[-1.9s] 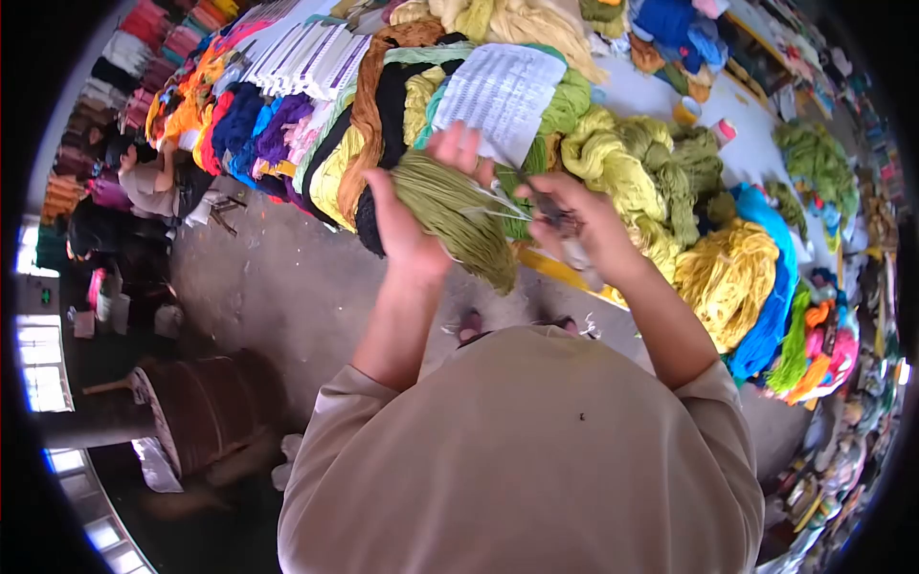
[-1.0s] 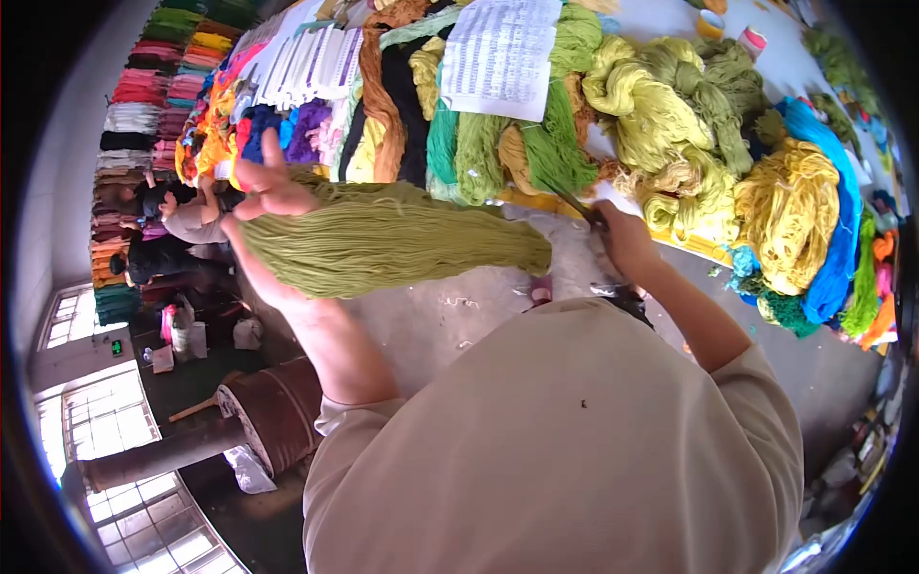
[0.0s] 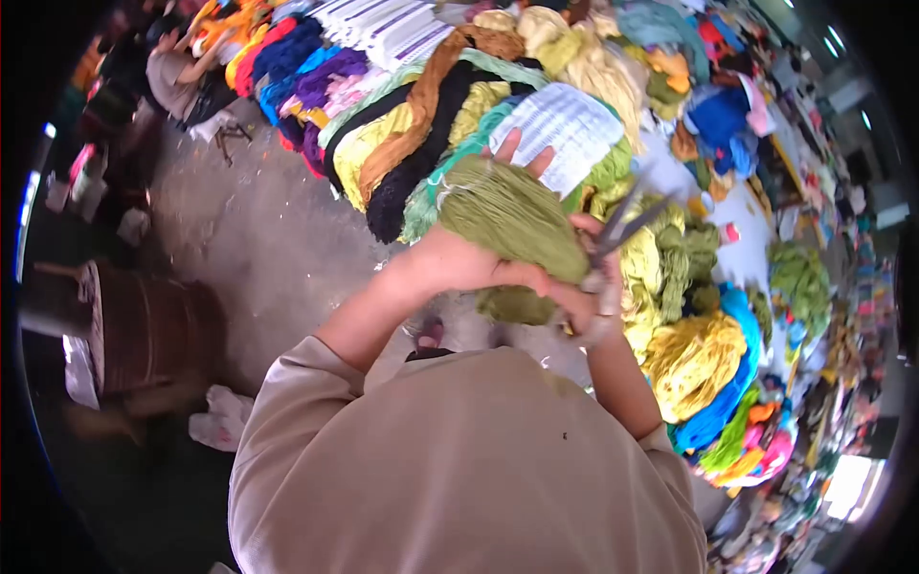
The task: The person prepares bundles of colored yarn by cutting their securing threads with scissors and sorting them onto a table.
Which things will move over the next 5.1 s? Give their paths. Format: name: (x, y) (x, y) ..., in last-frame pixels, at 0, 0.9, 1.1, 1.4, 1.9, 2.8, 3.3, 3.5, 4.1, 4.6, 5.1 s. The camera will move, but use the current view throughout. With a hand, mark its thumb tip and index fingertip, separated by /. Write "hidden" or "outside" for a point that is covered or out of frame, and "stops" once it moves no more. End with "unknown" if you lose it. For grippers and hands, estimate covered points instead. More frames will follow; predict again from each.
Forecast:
olive green yarn skein: (514, 222) (485, 203) (476, 206) (497, 216) (486, 194) (495, 216) (481, 213) (472, 207) (521, 219) (530, 239) (476, 176)
scissors with cloth-wrapped handles: (600, 255) (582, 216) (610, 207) (632, 219) (553, 293) (570, 286) (621, 263) (601, 357) (674, 262) (633, 250) (536, 290)
left hand: (544, 290)/(556, 203) (402, 148)/(471, 119) (390, 146)/(458, 123) (410, 144)/(479, 127) (397, 137)/(499, 110) (419, 144)/(501, 136) (396, 137)/(480, 123) (395, 141)/(475, 117) (495, 239)/(498, 175) (406, 123)/(492, 143) (436, 92)/(463, 79)
right hand: (539, 288)/(568, 219) (546, 214)/(575, 182) (569, 205)/(597, 177) (594, 214)/(617, 188) (540, 314)/(540, 283) (544, 323)/(550, 278) (590, 279)/(604, 250) (600, 351)/(603, 335) (619, 287)/(653, 213) (615, 262)/(604, 238) (559, 287)/(506, 288)

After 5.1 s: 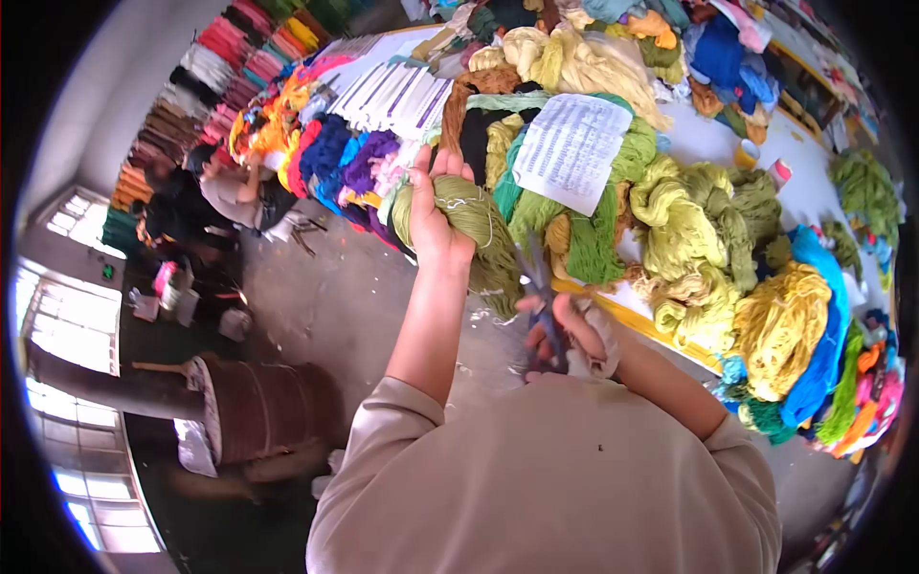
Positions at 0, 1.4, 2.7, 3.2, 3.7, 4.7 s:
olive green yarn skein: (468, 222) (438, 243) (480, 272) (446, 281) (483, 272) (479, 276)
scissors with cloth-wrapped handles: (544, 304) (530, 285) (548, 283) (606, 269) (624, 254) (551, 291)
left hand: (404, 171)/(427, 149) (444, 223)/(476, 237) (454, 233)/(477, 235) (507, 263)/(487, 202) (473, 301)/(461, 211) (410, 239)/(484, 202)
right hand: (556, 296)/(524, 309) (523, 304)/(528, 317) (527, 278)/(531, 243) (583, 298)/(582, 244) (582, 310)/(572, 232) (549, 319)/(536, 302)

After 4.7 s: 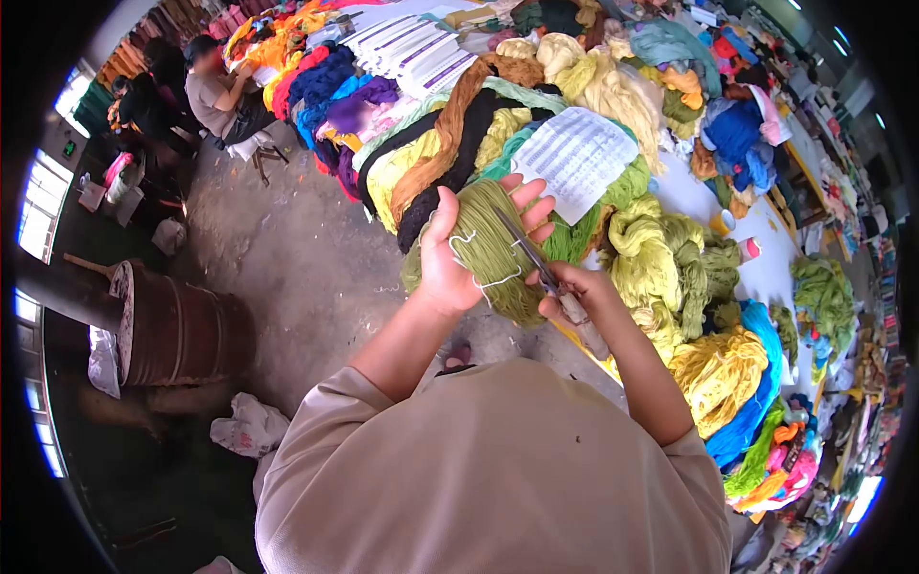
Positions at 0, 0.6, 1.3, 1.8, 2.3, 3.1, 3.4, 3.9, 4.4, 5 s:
olive green yarn skein: (491, 244) (501, 239) (559, 245) (490, 243) (457, 222) (459, 231) (431, 223) (433, 230) (351, 161) (386, 94)
scissors with cloth-wrapped handles: (550, 281) (602, 269) (651, 275) (599, 273) (531, 283) (489, 270) (605, 342) (658, 230) hidden hidden
left hand: (437, 183)/(517, 175) (442, 183)/(504, 170) (613, 293)/(631, 214) (343, 207)/(424, 141) (366, 178)/(433, 129) (400, 156)/(451, 146) (386, 143)/(435, 135) (449, 148)/(475, 188) (303, 82)/(326, 104) (324, 146)/(322, 149)
right hand: (540, 307)/(532, 287) (562, 287)/(566, 244) (596, 304)/(629, 237) (576, 311)/(590, 250) (536, 290)/(511, 281) (484, 282)/(480, 249) (598, 339)/(595, 330) (643, 239)/(655, 222) (453, 212)/(438, 199) (470, 15)/(471, 16)

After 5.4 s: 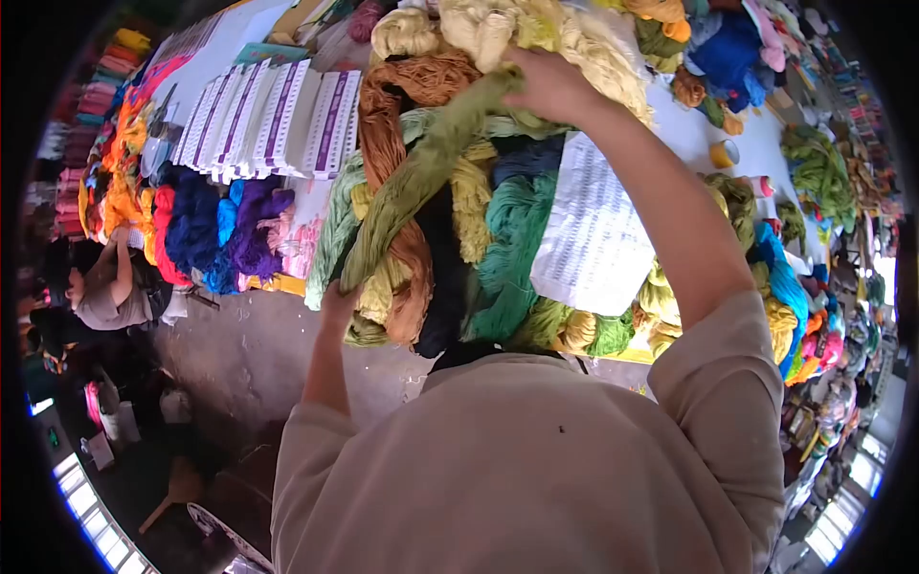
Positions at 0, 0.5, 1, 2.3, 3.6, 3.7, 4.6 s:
olive green yarn skein: (416, 175) (405, 153) (341, 148) stops
olive green yarn skein: (732, 201) (732, 201) (732, 201) (728, 224) (738, 273) (742, 268) (872, 335)
left hand: (359, 284)/(351, 285) (390, 267)/(362, 238) (706, 310)/(725, 294) (753, 224)/(738, 209) (743, 344)/(753, 335) (732, 345)/(747, 328) (753, 345)/(761, 350)

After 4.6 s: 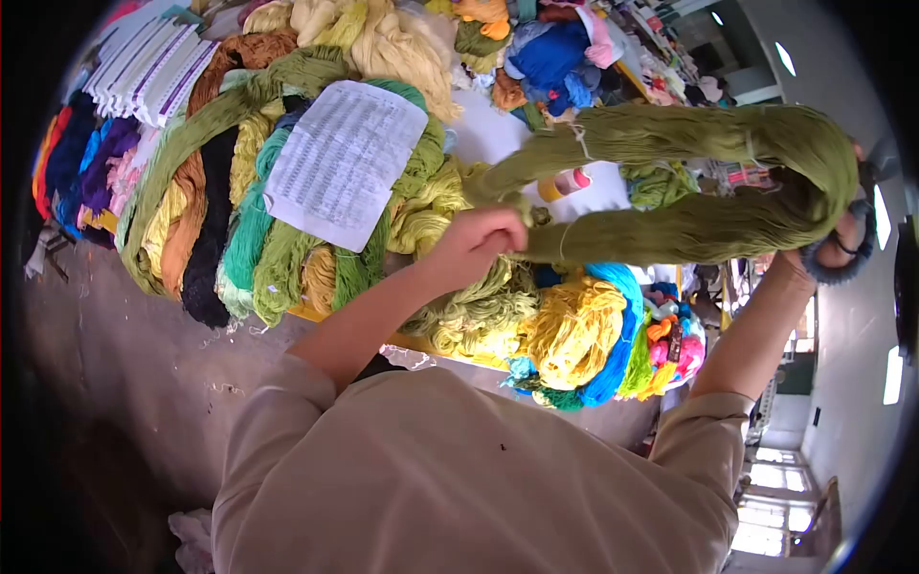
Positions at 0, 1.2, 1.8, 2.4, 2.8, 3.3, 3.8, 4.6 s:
scissors with cloth-wrapped handles: (862, 194) (464, 483) (476, 521) (481, 430) (449, 453) (434, 465) (407, 496) (422, 534)
olive green yarn skein: (704, 184) outside outside outside outside outside outside outside
left hand: (502, 236)/(516, 240) (213, 510)/(316, 424) (275, 559)/(277, 464) (208, 552)/(166, 459) (447, 546)/(412, 494) outside/(211, 494) (193, 538)/(205, 486) (256, 523)/(288, 439)
right hand: (844, 220)/(836, 140) (471, 504)/(450, 493) (462, 555)/(434, 514) (458, 435)/(450, 415) (442, 484)/(406, 418) (422, 473)/(403, 456) (416, 505)/(396, 501) (406, 538)/(399, 545)

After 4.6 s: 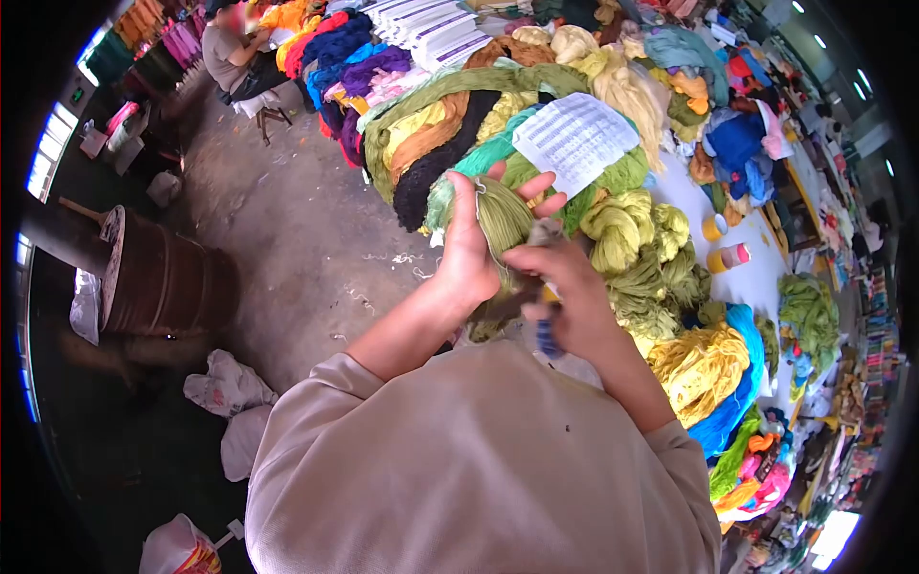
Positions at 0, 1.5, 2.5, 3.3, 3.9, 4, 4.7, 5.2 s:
scissors with cloth-wrapped handles: (547, 280) (548, 283) (571, 266) (610, 272) (594, 274) (579, 287) (540, 284) (578, 270)
olive green yarn skein: (497, 222) (468, 201) (496, 223) (527, 227) (477, 211) (478, 204) (475, 215) (509, 228)
left hand: (446, 171)/(509, 162) (411, 142)/(471, 126) (475, 161)/(515, 165) (597, 299)/(607, 215) (391, 147)/(474, 113) (407, 148)/(486, 119) (426, 158)/(499, 148) (471, 163)/(544, 170)
right hand: (522, 295)/(527, 264) (533, 310)/(526, 286) (537, 272)/(544, 243) (546, 296)/(603, 214) (565, 285)/(571, 247) (575, 283)/(551, 269) (526, 319)/(519, 286) (556, 270)/(561, 246)

